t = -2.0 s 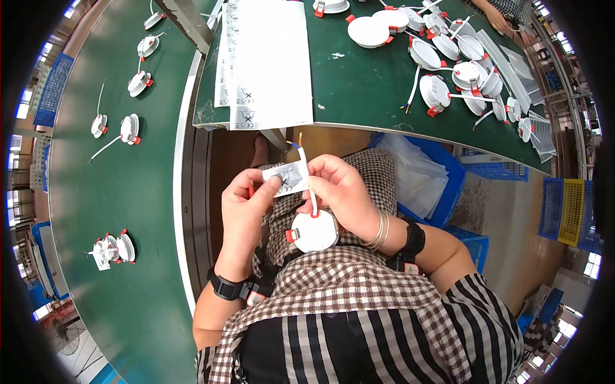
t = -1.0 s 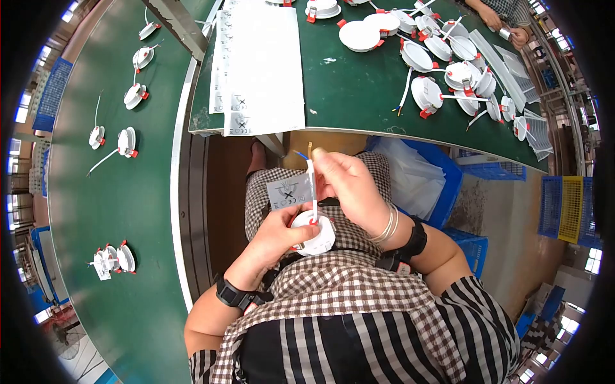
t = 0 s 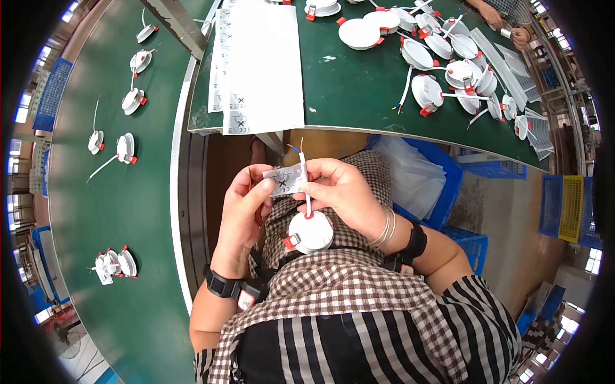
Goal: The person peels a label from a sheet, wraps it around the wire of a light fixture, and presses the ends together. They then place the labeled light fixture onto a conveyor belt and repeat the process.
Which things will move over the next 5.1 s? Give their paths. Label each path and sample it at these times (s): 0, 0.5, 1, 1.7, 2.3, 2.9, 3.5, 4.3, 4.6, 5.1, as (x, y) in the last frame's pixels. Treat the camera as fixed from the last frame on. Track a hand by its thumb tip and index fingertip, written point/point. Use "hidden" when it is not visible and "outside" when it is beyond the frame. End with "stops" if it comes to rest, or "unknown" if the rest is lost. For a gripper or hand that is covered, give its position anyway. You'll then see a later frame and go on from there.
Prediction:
white round light fixture with red clips: (311, 231) (317, 228) (320, 224) (326, 220) (324, 217) (325, 215) (330, 205) stops
silver printed label: (285, 180) (293, 179) (298, 175) (303, 169) (306, 164) (308, 158) (319, 151) (303, 148) (307, 151) (309, 149)
small red cutter: (258, 217) (256, 186) (259, 182) (263, 173) (266, 166) (269, 174) hidden hidden hidden hidden
left hand: (265, 177)/(267, 169) (282, 178)/(278, 181) (286, 175)/(283, 179) (291, 166)/(286, 171) (289, 156)/(290, 162) (294, 168)/(291, 167) (302, 168)/(298, 154) (326, 195)/(323, 174) (327, 195)/(326, 174) (304, 149)/(298, 144)
right hand: (304, 183)/(297, 174) (311, 174)/(304, 170) (319, 174)/(311, 167) (323, 172)/(315, 162) (325, 173)/(317, 159) (327, 168)/(321, 154) (339, 156)/(332, 150) (335, 155)/(323, 151) (331, 150)/(323, 148) (329, 151)/(322, 147)

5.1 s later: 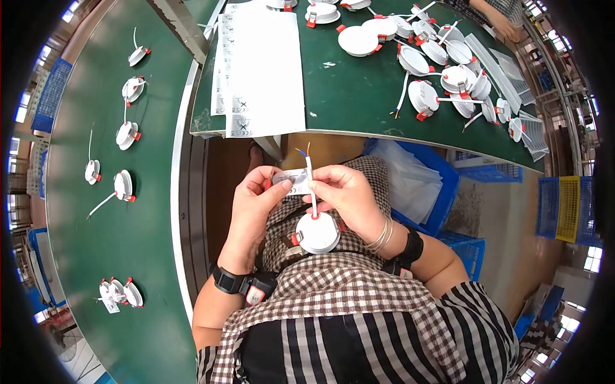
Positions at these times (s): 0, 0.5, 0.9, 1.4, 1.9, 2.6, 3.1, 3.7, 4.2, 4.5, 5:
white round light fixture with red clips: (317, 232) (316, 230) (318, 175) (315, 159) (309, 159) (332, 221) (330, 225) (329, 227) (328, 225) (327, 222) (326, 218)
silver printed label: (293, 181) (293, 181) (322, 216) (295, 234) (297, 230) (308, 163) (305, 171) (308, 170) (302, 173) (301, 168) (306, 163)
small red cutter: hidden (266, 179) (281, 211) (279, 194) (276, 192) (275, 171) (274, 158) (296, 168) (272, 159) (274, 168) (278, 164)
left hand: (288, 183)/(283, 177) (284, 183)/(279, 182) (279, 179)/(296, 174) (286, 155)/(308, 149) (284, 156)/(305, 152) (288, 185)/(289, 188) (293, 163)/(288, 149) (305, 175)/(301, 174) (289, 162)/(292, 163) (294, 172)/(292, 172) (298, 167)/(291, 174)
right hand: (313, 183)/(307, 179) (313, 177)/(308, 173) (342, 217)/(351, 211) (327, 233)/(327, 235) (323, 229)/(320, 230) (324, 175)/(321, 173) (317, 185)/(318, 185) (313, 189)/(315, 189) (315, 184)/(317, 186) (320, 175)/(315, 177) (326, 167)/(320, 166)

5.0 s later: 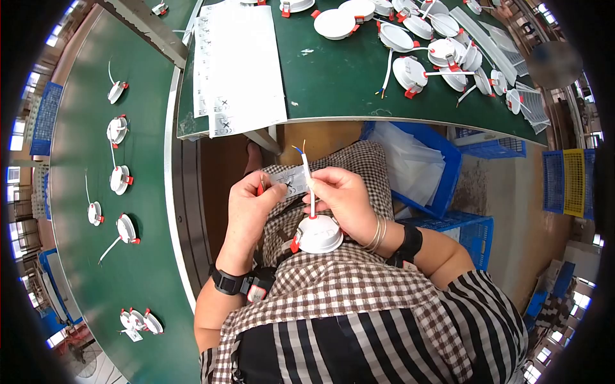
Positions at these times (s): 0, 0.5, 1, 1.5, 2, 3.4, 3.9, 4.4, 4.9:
white round light fixture with red clips: (319, 234) (314, 216) (304, 207) (303, 204) (307, 217) (303, 214) (296, 208) (276, 195) (240, 162)
silver printed label: (289, 181) (303, 154) (306, 145) (299, 145) (290, 159) (286, 156) (286, 147) (253, 134) (193, 123)
small red cutter: (260, 188) (287, 210) (279, 203) (278, 200) hidden hidden hidden hidden hidden
left hand: (282, 187)/(275, 197) (311, 209)/(304, 189) (302, 206)/(301, 185) (300, 200)/(301, 183) (259, 171)/(261, 155) (264, 148)/(265, 151) (281, 188)/(286, 178) (265, 182)/(271, 171) (220, 155)/(226, 148)
right hand: (311, 182)/(306, 180) (325, 162)/(317, 160) (326, 135)/(321, 137) (317, 149)/(313, 148) (308, 162)/(304, 160) (302, 158)/(300, 158) (303, 151)/(300, 151) (274, 137)/(270, 133) (296, 140)/(286, 137)

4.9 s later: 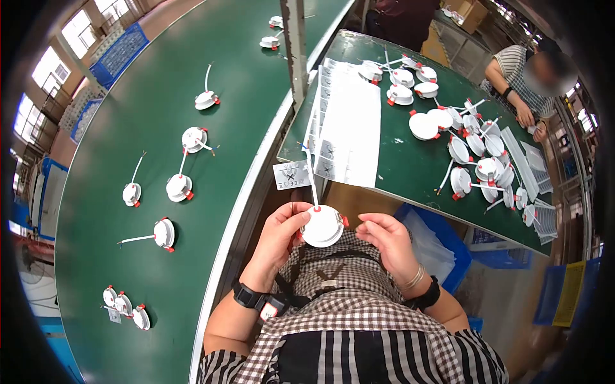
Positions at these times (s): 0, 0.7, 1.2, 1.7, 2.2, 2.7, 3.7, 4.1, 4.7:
white round light fixture with red clips: (322, 226) (317, 219) (322, 217) (343, 209) (346, 204) (345, 198) (385, 178) (383, 234) (380, 246)
silver printed label: (291, 175) (288, 171) (304, 184) (361, 269) (365, 260) (373, 246) (404, 222) (392, 178) (391, 196)
small red cutter: hidden hidden (290, 214) hidden hidden hidden (362, 200) hidden hidden
left hand: (308, 213)/(312, 209) (303, 207)/(308, 203) (313, 212)/(314, 201) (329, 224)/(339, 206) (337, 217)/(344, 197) (335, 210)/(341, 189) (376, 190)/(380, 173) (376, 214)/(376, 214) (375, 230)/(374, 229)
right hand: (371, 223)/(362, 217) (367, 223)/(359, 219) (351, 211)/(350, 195) (351, 226)/(342, 199) (353, 219)/(344, 196) (351, 222)/(352, 182) (390, 202)/(403, 163) (406, 203)/(406, 194) (405, 200)/(404, 202)

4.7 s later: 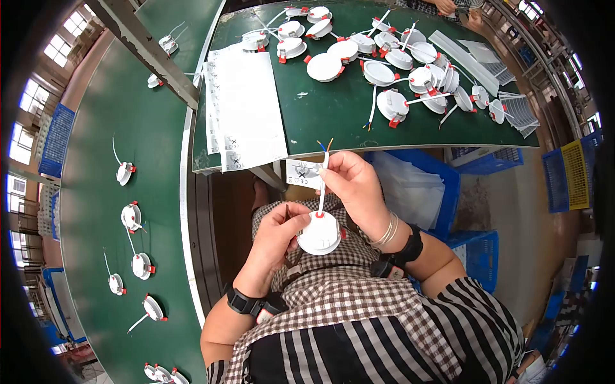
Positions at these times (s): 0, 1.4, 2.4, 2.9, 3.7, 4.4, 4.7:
white round light fixture with red clips: (319, 233) (349, 209) (449, 265) hidden hidden hidden hidden
silver printed label: (304, 174) (342, 155) hidden hidden hidden hidden hidden
silver printed label: hidden hidden hidden hidden (239, 130) (279, 207) (264, 196)
left hand: (307, 216)/(308, 215) (328, 194)/(332, 195) (371, 195)/(372, 198) (240, 165)/(249, 160) (212, 140)/(208, 140) (262, 221)/(241, 212) (249, 206)/(232, 202)
right hand: (323, 171)/(323, 172) (348, 228)/(342, 190) (457, 255)/(455, 256) (392, 167)/(386, 161) (239, 148)/(229, 129) (239, 119)/(236, 119) (271, 181)/(262, 161)

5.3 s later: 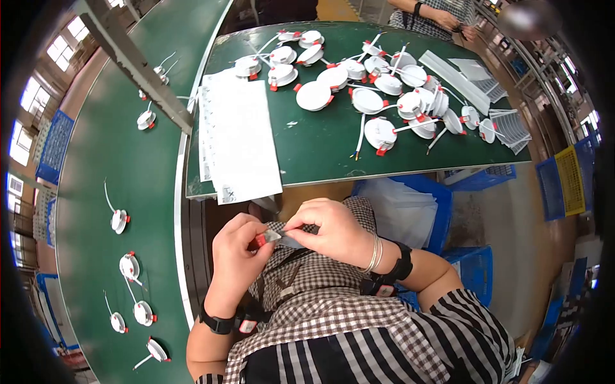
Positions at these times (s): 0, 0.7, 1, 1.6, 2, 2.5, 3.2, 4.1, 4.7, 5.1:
white round light fixture with red clips: (380, 133) (379, 133) (315, 245) (295, 275) (297, 272) (294, 270) (291, 268) (291, 264) (287, 262) (285, 262)
silver printed label: (291, 239) (302, 240) (288, 270) (280, 238) (266, 227) (275, 231) (271, 230) (260, 232) (261, 227) (260, 226)
small red cutter: (261, 239) (248, 270) (226, 271) (241, 247) (225, 242) (229, 244) (235, 247) (234, 243) stops
left hand: (274, 245)/(268, 234) (260, 263)/(257, 258) (252, 270)/(243, 266) (256, 241)/(254, 242) (241, 235)/(239, 237) unknown
right hand: (296, 233)/(295, 229) (401, 121)/(394, 119) (303, 214)/(293, 204) (280, 249)/(273, 245) (280, 244)/(273, 241) (281, 244)/(274, 246) (279, 232)/(274, 243) (279, 224)/(279, 218) (272, 230)/(271, 222) (268, 230)/(266, 226)

